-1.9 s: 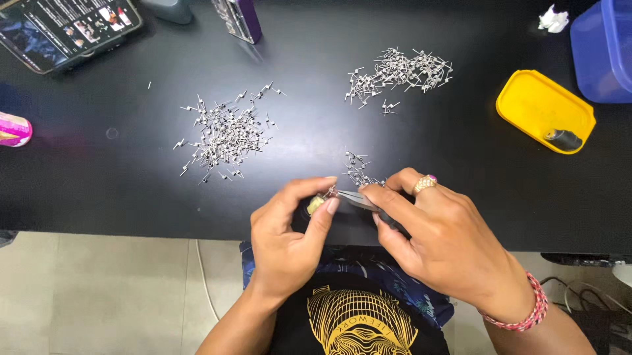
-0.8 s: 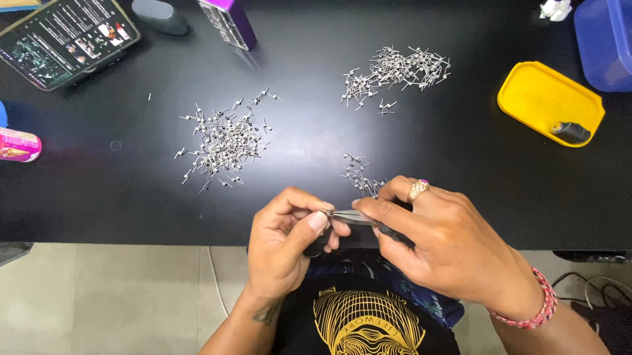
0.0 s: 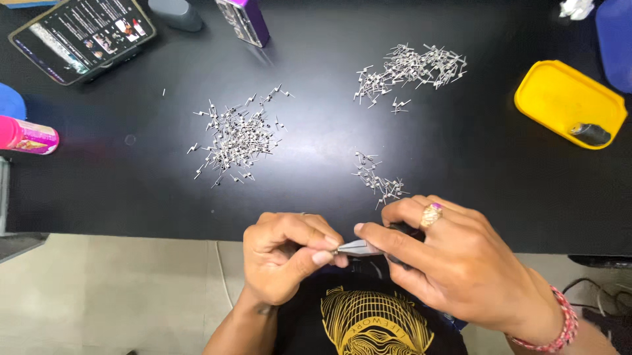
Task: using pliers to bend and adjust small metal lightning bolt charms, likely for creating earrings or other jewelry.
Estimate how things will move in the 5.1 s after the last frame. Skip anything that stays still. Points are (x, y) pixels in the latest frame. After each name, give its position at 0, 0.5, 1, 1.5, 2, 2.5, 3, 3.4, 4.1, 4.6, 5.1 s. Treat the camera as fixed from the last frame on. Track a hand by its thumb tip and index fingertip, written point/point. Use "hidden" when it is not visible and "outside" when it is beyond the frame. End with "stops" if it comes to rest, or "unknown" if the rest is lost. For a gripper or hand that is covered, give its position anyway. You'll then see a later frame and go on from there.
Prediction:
black-handled flat-nose pliers: (373, 248) (446, 194) (401, 206) (429, 193) (397, 218) (407, 194) (441, 203) (430, 204) (388, 213) (384, 216) (387, 224)
small black rod tool with yellow collar: (318, 258) (215, 198) (272, 195) (335, 209) (331, 210) (332, 216) (353, 235) (354, 231) (332, 230) (329, 218) (322, 224)
small coiled metal charm: hidden hidden hidden hidden hidden hidden (387, 223) (382, 219) (351, 203) (348, 204) (347, 209)
left hand: (331, 249)/(330, 246) (221, 183)/(207, 169) (278, 195)/(277, 178) (341, 210)/(352, 197) (337, 209)/(348, 196) (344, 213)/(354, 199) (378, 230)/(376, 226) (377, 224)/(374, 223) (345, 209)/(350, 207) (342, 203)/(345, 206) (344, 216)/(339, 208)
right hand: (387, 250)/(366, 232) (448, 198)/(442, 192) (412, 197)/(396, 198) (441, 192)/(420, 185) (412, 209)/(394, 208) (424, 201)/(407, 192) (398, 220)/(417, 206) (393, 218)/(405, 211) (398, 214)/(379, 197) (394, 222)/(377, 206) (397, 232)/(377, 212)

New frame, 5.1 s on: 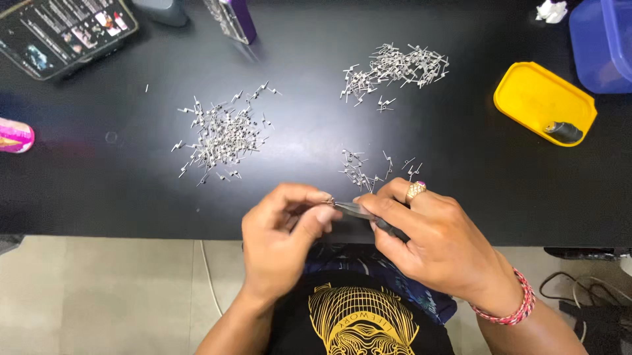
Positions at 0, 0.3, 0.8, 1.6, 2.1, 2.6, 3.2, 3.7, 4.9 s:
black-handled flat-nose pliers: (369, 216) (371, 220) (379, 217) (367, 249) (361, 254) (448, 184) (477, 167) (421, 204) (364, 207)
small black rod tool with yellow collar: (306, 217) (316, 240) (309, 228) (298, 265) (300, 270) (191, 195) (331, 225) (337, 232) (312, 209)
small coiled metal charm: (331, 202) (333, 208) (325, 209) (311, 265) (317, 265) hidden hidden hidden hidden
small coiled metal charm: hidden hidden hidden hidden hidden hidden hidden (367, 219) (325, 195)
left hand: (327, 209)/(323, 201) (330, 223)/(319, 221) (326, 215)/(318, 184) (301, 263)/(295, 250) (309, 262)/(309, 261) (183, 168)/(185, 170) (345, 225)/(355, 214) (356, 229)/(352, 212) (326, 209)/(332, 193)
right hand: (379, 224)/(360, 205) (375, 227)/(360, 208) (389, 219)/(368, 201) (382, 246)/(359, 226) (374, 257)/(358, 231) (449, 183)/(441, 176) (434, 172)/(451, 168) (380, 219)/(394, 207) (375, 216)/(355, 195)

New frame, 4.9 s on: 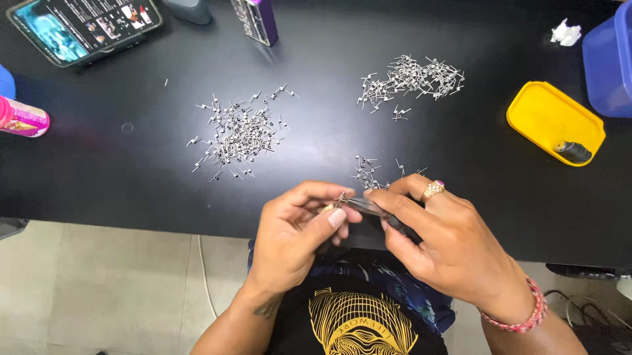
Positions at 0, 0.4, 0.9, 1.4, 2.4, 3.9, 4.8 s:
black-handled flat-nose pliers: (380, 212) (375, 217) (378, 223) (388, 219) (446, 206) (427, 209) (408, 210)
small black rod tool with yellow collar: (329, 211) (305, 214) (324, 228) (324, 230) (273, 220) (350, 226) (347, 227)
small coiled metal charm: (342, 198) (338, 202) (339, 211) (339, 214) hidden hidden hidden
small coiled metal charm: hidden hidden hidden hidden hidden (386, 208) (372, 215)
left hand: (343, 212)/(349, 197) (329, 200)/(330, 201) (339, 223)/(328, 224) (335, 219)/(334, 196) (273, 217)/(264, 209) (371, 220)/(385, 209) (367, 218)/(362, 207)
right hand: (389, 222)/(372, 200) (383, 231)/(364, 203) (385, 232)/(365, 210) (397, 229)/(375, 205) (438, 211)/(440, 199) (393, 207)/(403, 199) (379, 220)/(383, 210)

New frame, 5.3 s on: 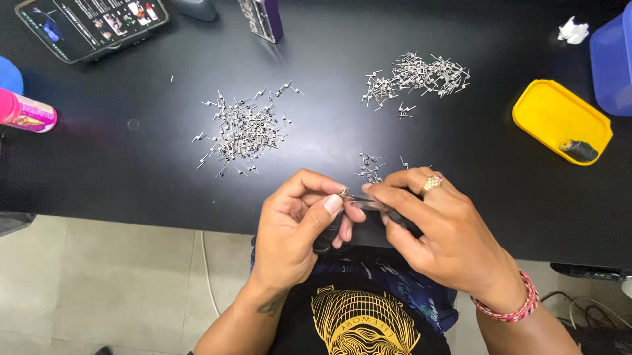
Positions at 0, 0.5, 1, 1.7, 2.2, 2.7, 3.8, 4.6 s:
black-handled flat-nose pliers: (382, 207) (380, 207) (377, 219) (385, 215) (372, 226) (432, 205) (414, 216) (388, 212)
small black rod tool with yellow collar: (327, 225) (326, 205) (316, 214) (323, 229) (318, 236) (266, 231) (350, 227) (333, 223)
small coiled metal charm: (345, 194) (343, 192) (340, 204) (336, 207) (336, 223) hidden hidden hidden
small coiled metal charm: (426, 169) (426, 169) (426, 169) (426, 169) (426, 169) hidden (375, 217) (350, 199)
left hand: (337, 200)/(340, 198) (342, 204)/(344, 188) (334, 207)/(334, 203) (334, 214)/(334, 208) (333, 226)/(331, 225) (279, 225)/(278, 223) (373, 223)/(370, 221) (345, 206)/(353, 196)
right hand: (392, 212)/(370, 194) (394, 222)/(373, 196) (389, 229)/(365, 208) (395, 226)/(372, 201) (384, 229)/(361, 206) (428, 209)/(413, 193) (385, 219)/(390, 216) (396, 221)/(374, 201)

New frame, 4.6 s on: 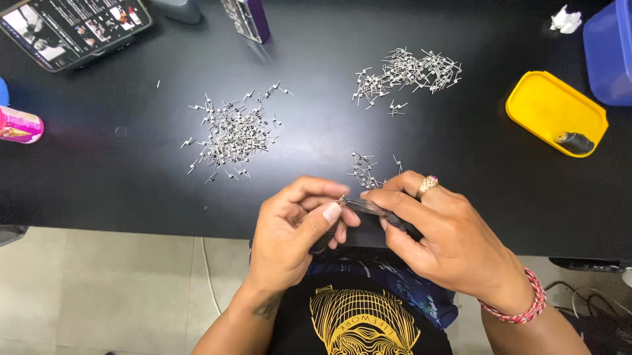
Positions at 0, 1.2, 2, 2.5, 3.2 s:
black-handled flat-nose pliers: (380, 211) (378, 223) (376, 221) (371, 237) (394, 177)
small black rod tool with yellow collar: (325, 225) (322, 227) (313, 236) (304, 252) (237, 184)
small coiled metal charm: (343, 199) (340, 210) (330, 222) (322, 246) hidden
left hand: (337, 207)/(345, 196) (340, 225)/(330, 222) (328, 228)/(325, 223) (315, 244)/(314, 245) (237, 183)/(238, 173)
right hand: (389, 220)/(366, 201) (386, 231)/(364, 213) (389, 227)/(368, 204) (385, 241)/(366, 216) (406, 187)/(396, 176)

